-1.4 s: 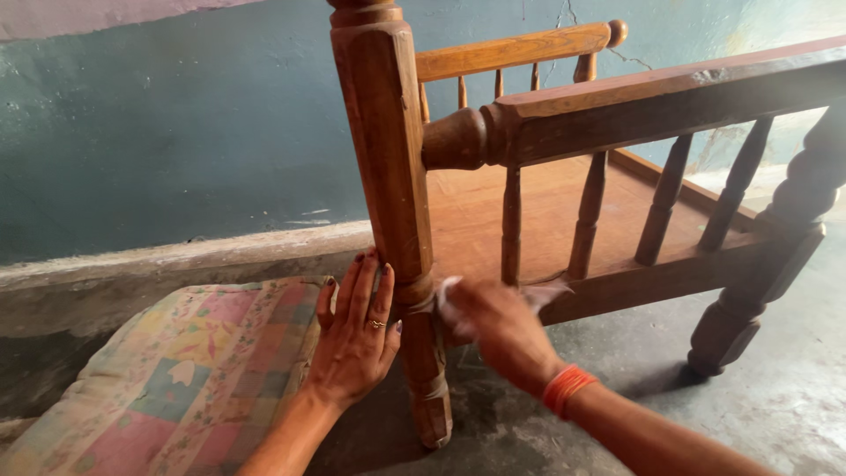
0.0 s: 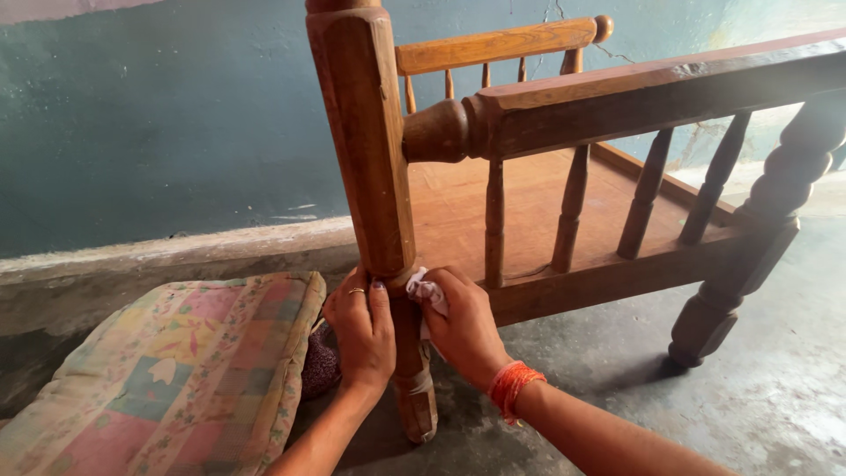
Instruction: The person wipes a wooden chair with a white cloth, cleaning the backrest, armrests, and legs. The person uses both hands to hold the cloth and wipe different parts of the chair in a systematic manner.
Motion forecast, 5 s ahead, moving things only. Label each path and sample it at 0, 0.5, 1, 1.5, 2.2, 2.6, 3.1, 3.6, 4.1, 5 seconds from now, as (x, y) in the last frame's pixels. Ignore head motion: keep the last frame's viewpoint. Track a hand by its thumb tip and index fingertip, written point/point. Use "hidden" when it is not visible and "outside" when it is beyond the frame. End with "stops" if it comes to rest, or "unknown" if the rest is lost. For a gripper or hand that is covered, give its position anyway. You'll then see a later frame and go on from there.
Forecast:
white cloth: (426, 291) (444, 274) (413, 275) (372, 229) (421, 291) (427, 275) (509, 288) (516, 299) (541, 285) (617, 275)
left hand: (379, 286)/(372, 260) (324, 242)/(350, 217) (306, 221)/(333, 194) (304, 219)/(330, 199) (329, 261)/(350, 248) (390, 273)/(327, 230) (449, 358)/(436, 283) (478, 362)/(452, 270) (512, 344)/(480, 254) (579, 348)/(558, 264)
right hand: (426, 296)/(420, 283) (392, 355)/(371, 294) (383, 333)/(360, 283) (367, 294)/(349, 240) (376, 349)/(354, 301) (410, 318)/(401, 268) (430, 321)/(432, 271) (464, 324)/(450, 303) (491, 302)/(512, 243) (564, 310)/(565, 254)

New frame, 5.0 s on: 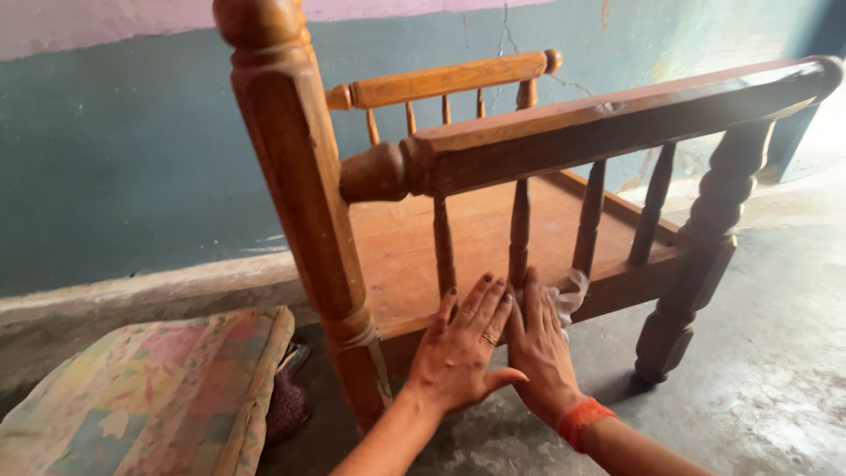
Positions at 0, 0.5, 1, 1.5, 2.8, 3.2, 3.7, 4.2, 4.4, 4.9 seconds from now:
white cloth: (563, 301) (589, 292) (591, 294) (615, 251) (678, 289) (668, 295) (585, 271) (641, 355) (680, 273) (671, 274)
left hand: (528, 378)/(504, 294) (557, 361)/(534, 279) (567, 364)/(540, 281) (571, 361)/(546, 283) (623, 343)/(607, 271) (614, 367)/(592, 294) (569, 363)/(574, 284) (575, 357)/(584, 300) (596, 338)/(605, 288) (611, 362)/(621, 292)
right hand: (517, 338)/(512, 283) (527, 295)/(537, 256) (543, 334)/(530, 287) (607, 265)/(608, 243) (623, 290)/(662, 245) (662, 289)/(680, 276) (580, 265)/(592, 262) (648, 335)/(645, 321) (687, 275)/(692, 263) (633, 299)/(634, 268)

